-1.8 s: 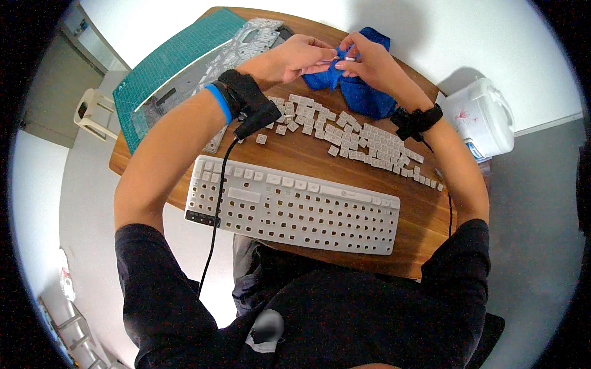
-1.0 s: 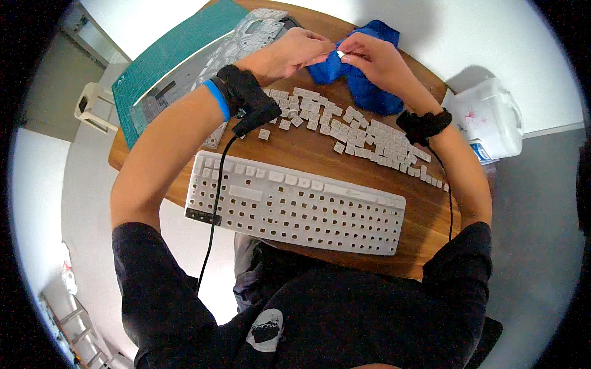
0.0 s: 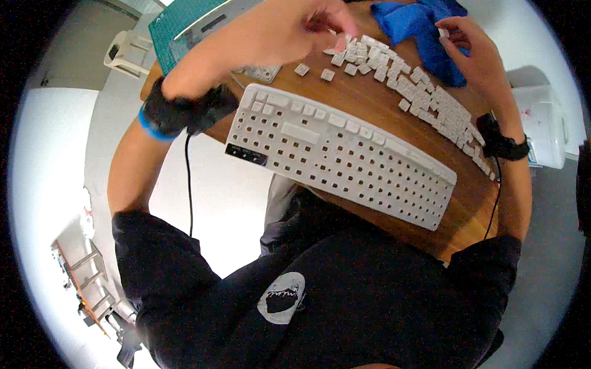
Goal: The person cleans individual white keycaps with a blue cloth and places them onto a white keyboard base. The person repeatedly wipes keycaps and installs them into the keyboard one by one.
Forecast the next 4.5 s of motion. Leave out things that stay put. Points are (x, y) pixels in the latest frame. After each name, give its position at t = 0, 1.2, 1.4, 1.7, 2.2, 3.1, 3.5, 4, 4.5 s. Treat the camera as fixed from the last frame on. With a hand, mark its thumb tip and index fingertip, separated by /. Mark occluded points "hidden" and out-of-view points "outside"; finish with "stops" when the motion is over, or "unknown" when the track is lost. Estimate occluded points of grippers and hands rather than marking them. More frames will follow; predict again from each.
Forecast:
small white keycap: (340, 39) (277, 113) (279, 113) stops
small white keycap: (443, 33) (355, 110) (354, 111) (355, 111) (350, 113) (336, 113) (300, 107) (307, 103) (311, 118)
left hand: (342, 42)/(349, 38) (274, 119)/(279, 106) (276, 116)/(281, 105) (274, 114)/(277, 108) (273, 111)/(275, 109) (239, 124)/(242, 96) (248, 135)/(256, 97) (252, 131)/(263, 96) (251, 130)/(260, 99)
right hand: (443, 39)/(438, 24) (363, 118)/(362, 110) (362, 119)/(359, 111) (363, 119)/(359, 110) (357, 121)/(354, 111) (347, 116)/(338, 106) (315, 113)/(309, 101) (319, 110)/(314, 99) (326, 123)/(323, 112)

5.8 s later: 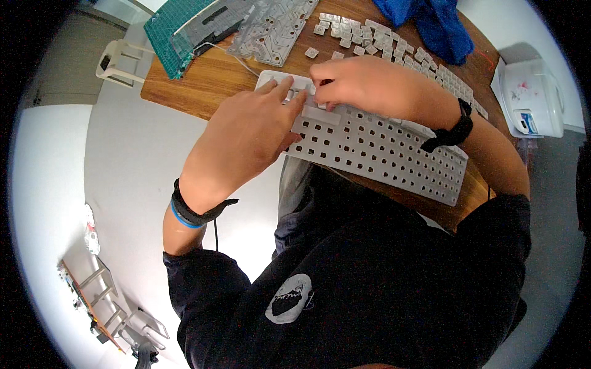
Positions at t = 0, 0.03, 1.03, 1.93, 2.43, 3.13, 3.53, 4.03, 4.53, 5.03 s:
blue cloth: (432, 20) (432, 20) (432, 20) (432, 20) (432, 20) (420, 15) (416, 15) (422, 10) (405, 20) (404, 20)
long white keycap: (378, 27) (378, 27) (378, 27) (357, 18) outside outside outside outside outside (364, 22)
left hand: (287, 135)/(303, 90) (287, 137)/(303, 90) (278, 137)/(291, 90) (274, 131)/(292, 89) (376, 3)/outside outside outside outside outside outside
right hand: (336, 101)/(334, 95) (337, 102)/(334, 96) (321, 105)/(322, 100) (360, 18)/(364, 18) outside (386, 14)/outside outside outside outside (388, 10)/outside

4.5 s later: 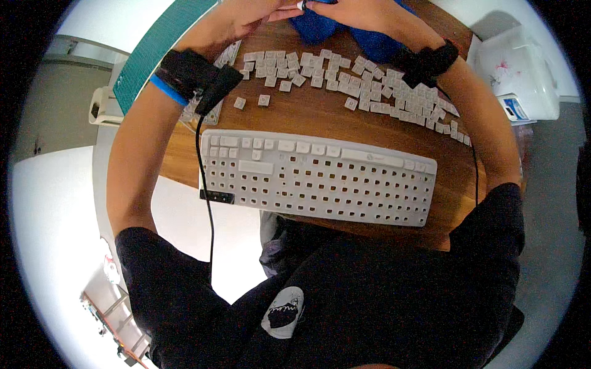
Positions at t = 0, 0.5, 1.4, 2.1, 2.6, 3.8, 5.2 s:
blue cloth: (349, 30) (343, 33) (371, 46) stops
long white keycap: (301, 6) (302, 48) (305, 159) (304, 154) stops
left hand: outside (305, 19)/outside (274, 179)/(286, 149) (258, 179)/(289, 164) (253, 180)/(289, 164) (256, 174)/(287, 161) (253, 173)/(285, 147)
right hand: (314, 0)/outside (322, 28)/(313, 11) (323, 161)/(312, 148) (321, 166)/(304, 143) (321, 160)/(303, 146) (320, 155)/(305, 142) (322, 158)/(308, 145)

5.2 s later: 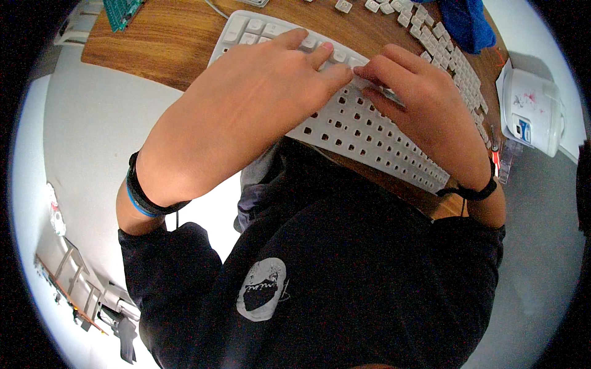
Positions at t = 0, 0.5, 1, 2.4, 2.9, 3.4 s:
blue cloth: (464, 20) (464, 20) (464, 20) outside outside outside
long white keycap: (366, 83) (361, 84) (353, 84) (343, 80) stops
white keycap: hidden hidden hidden (406, 3) (406, 3) (434, 0)
left hand: (284, 87)/(340, 68) (290, 83)/(350, 63) (272, 89)/(340, 72) (268, 102)/(323, 67) (273, 113)/(328, 68) (338, 48)/(353, 34)
right hand: (376, 96)/(372, 75) (371, 92)/(368, 75) (375, 92)/(358, 71) outside outside (423, 2)/outside

